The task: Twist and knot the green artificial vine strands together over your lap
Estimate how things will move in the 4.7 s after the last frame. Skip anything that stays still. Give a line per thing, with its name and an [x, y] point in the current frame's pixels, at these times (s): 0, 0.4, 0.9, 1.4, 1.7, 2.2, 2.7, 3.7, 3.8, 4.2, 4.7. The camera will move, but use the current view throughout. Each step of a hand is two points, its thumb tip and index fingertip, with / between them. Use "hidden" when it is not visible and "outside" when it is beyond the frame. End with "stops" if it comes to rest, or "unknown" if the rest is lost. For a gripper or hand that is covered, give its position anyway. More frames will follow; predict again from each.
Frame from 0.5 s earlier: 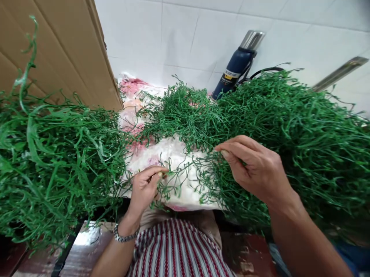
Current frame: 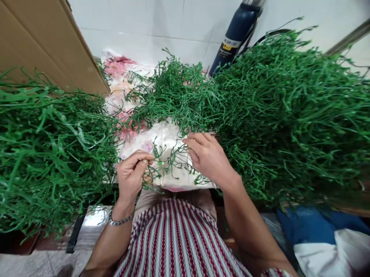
small bunch of green vine sprigs: [157, 165] [147, 165] [174, 159] [172, 159] [175, 162] [176, 169] [177, 168] [179, 166] [178, 167] [181, 169] [181, 173]
left hand: [149, 159]/[153, 157] [138, 174]/[143, 161] [171, 162]/[177, 158] [169, 161]/[165, 161] [171, 166]/[166, 167] [176, 170]/[175, 170] [171, 167]/[171, 169] [176, 169]/[178, 173] [175, 170]/[178, 173] [175, 171]/[181, 171] [174, 173]/[180, 173]
right hand: [191, 149]/[184, 143] [189, 147]/[185, 147] [181, 157]/[175, 148] [180, 163]/[183, 145] [191, 162]/[185, 155] [183, 168]/[177, 165] [180, 169]/[177, 160] [185, 168]/[181, 162] [182, 169]/[181, 165] [180, 172]/[178, 162] [182, 175]/[180, 174]

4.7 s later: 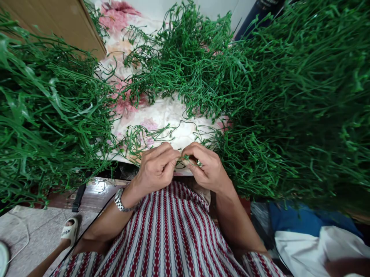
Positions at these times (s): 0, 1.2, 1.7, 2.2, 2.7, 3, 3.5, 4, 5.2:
small bunch of green vine sprigs: [183, 159] [171, 163] [177, 160] [175, 164] [175, 184] [171, 190] [167, 169] [168, 164] [167, 172]
left hand: [174, 158]/[182, 159] [172, 154]/[179, 148] [174, 155]/[179, 154] [176, 160]/[176, 166] [177, 177]/[167, 183] [174, 183]/[165, 190] [167, 157]/[164, 163] [173, 151]/[171, 156] [170, 150]/[170, 152]
right hand: [184, 161]/[182, 160] [242, 144]/[227, 148] [179, 160]/[178, 159] [175, 164]/[175, 163] [177, 183]/[184, 187] [180, 185]/[184, 190] [190, 160]/[188, 165] [211, 150]/[206, 156] [174, 164]/[182, 172]

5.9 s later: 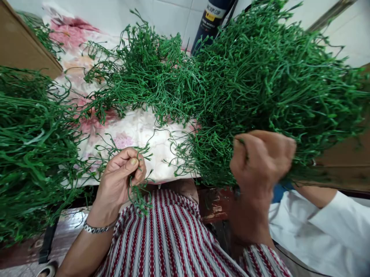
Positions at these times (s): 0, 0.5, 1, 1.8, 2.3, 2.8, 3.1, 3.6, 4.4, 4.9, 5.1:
small bunch of green vine sprigs: [139, 181] [139, 172] [140, 164] [144, 160] [143, 159] [143, 161] [144, 160] [139, 180] [136, 186] [136, 166] [143, 156]
left hand: [140, 159]/[139, 162] [142, 152]/[143, 156] [143, 149]/[142, 153] [139, 162]/[140, 162] [142, 162]/[139, 168] [147, 165]/[137, 177] [145, 165]/[136, 175] [140, 184]/[137, 190] [129, 189]/[132, 192] [132, 164]/[128, 174] [141, 151]/[131, 165]
right hand: [225, 146]/[225, 141] [219, 150]/[222, 128] [161, 180]/[153, 168] [149, 162]/[146, 156] [148, 161]/[147, 158] [148, 160]/[146, 160] [149, 162]/[150, 167] [143, 175]/[149, 182] [144, 176]/[146, 183] [159, 150]/[155, 156] [157, 146]/[152, 145]

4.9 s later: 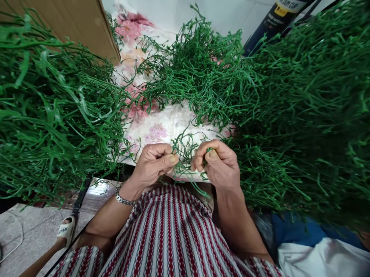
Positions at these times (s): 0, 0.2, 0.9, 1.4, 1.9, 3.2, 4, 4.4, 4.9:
small bunch of green vine sprigs: [181, 160] [187, 152] [185, 142] [192, 146] [187, 150] [186, 148] [191, 146] [190, 155] [188, 153]
left hand: [179, 157]/[169, 165] [186, 147]/[173, 157] [186, 128]/[183, 135] [195, 147]/[185, 147] [190, 154]/[179, 159] [185, 146]/[183, 150] [191, 140]/[187, 148] [191, 149]/[184, 156] [191, 131]/[183, 140]
right hand: [209, 151]/[202, 156] [204, 146]/[197, 143] [187, 138]/[186, 146] [192, 139]/[191, 145] [191, 145]/[193, 153] [198, 135]/[196, 146] [190, 145]/[187, 140] [191, 152]/[193, 158] [193, 136]/[192, 141]

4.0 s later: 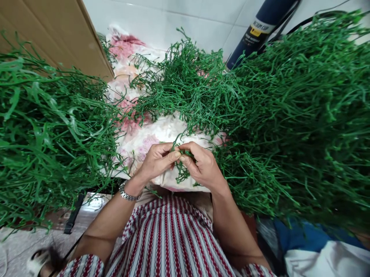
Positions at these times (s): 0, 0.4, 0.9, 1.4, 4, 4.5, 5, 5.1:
small bunch of green vine sprigs: [181, 158] [181, 167] [178, 165] [178, 166] [171, 169] [172, 169] [167, 178] [176, 159]
long green vine strand: hidden hidden hidden hidden hidden hidden [228, 131] [199, 108]
left hand: [181, 153]/[178, 160] [180, 162]/[175, 168] [180, 143]/[174, 152] [180, 144]/[174, 153] [179, 131]/[182, 138] [180, 131]/[184, 136] [172, 148]/[172, 142] [180, 160]/[178, 156]
right hand: [180, 157]/[178, 153] [180, 165]/[184, 170] [182, 149]/[182, 152] [179, 152]/[182, 158] [269, 157]/[272, 150] [220, 184]/[215, 177] [184, 160]/[185, 164] [183, 156]/[183, 162]

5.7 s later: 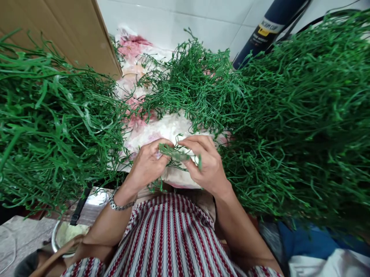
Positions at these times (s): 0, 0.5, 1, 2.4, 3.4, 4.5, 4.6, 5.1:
small bunch of green vine sprigs: [173, 156] [171, 160] [173, 165] [169, 172] [164, 177] [176, 161] stops
long green vine strand: [180, 154] [152, 155] [170, 159] hidden hidden hidden hidden hidden
left hand: [168, 153]/[174, 148] [174, 154]/[176, 154] [178, 160]/[176, 164] [183, 160]/[178, 167] [178, 169]/[174, 175] [178, 158]/[176, 156] [177, 158]/[176, 158] [181, 159]/[178, 158]
right hand: [183, 154]/[179, 145] [181, 157]/[178, 156] [184, 161]/[180, 163] [184, 158]/[185, 167] [183, 173]/[186, 184] [182, 156]/[183, 160] [184, 154]/[182, 156] [179, 158]/[180, 155]

